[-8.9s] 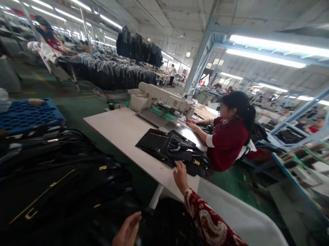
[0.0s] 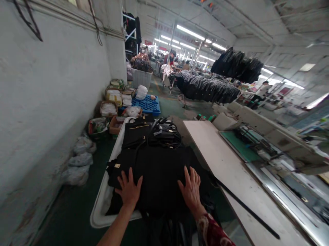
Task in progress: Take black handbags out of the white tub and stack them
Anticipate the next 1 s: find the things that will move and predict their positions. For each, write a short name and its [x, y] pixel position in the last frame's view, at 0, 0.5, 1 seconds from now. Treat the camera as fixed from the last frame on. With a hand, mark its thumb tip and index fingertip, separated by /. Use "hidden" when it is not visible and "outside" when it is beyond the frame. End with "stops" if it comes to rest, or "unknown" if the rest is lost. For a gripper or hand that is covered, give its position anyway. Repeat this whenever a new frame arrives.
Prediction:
left hand: [140, 177]/[130, 170] [134, 171]/[128, 166] outside/[213, 215]
right hand: [177, 183]/[181, 170] [167, 170]/[173, 158] outside

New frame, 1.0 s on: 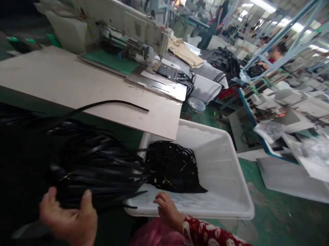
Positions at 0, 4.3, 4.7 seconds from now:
left hand: [91, 193]/[43, 197] [181, 169]/[178, 170] [183, 170]/[178, 171]
right hand: [161, 210]/[153, 205] [192, 167]/[190, 165] [185, 180]/[182, 177]

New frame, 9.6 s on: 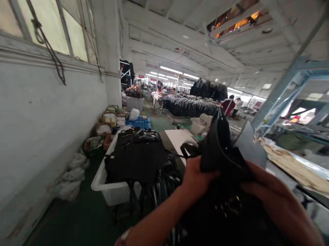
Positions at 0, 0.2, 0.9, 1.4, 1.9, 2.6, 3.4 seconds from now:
bunch of black handbags: [231, 188] [200, 140] [144, 148] [138, 147] [138, 147] [138, 147] hidden
left hand: [222, 177]/[216, 175] [168, 114]/[166, 113] [132, 145]/[132, 145] unknown

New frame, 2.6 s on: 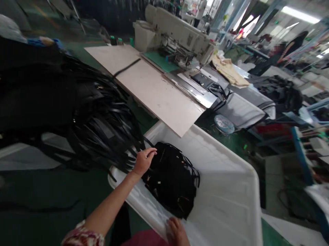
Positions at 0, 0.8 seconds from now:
left hand: [153, 152]/[155, 151] [182, 189]/[179, 187]
right hand: [170, 233]/[165, 222] [184, 194]/[183, 195]

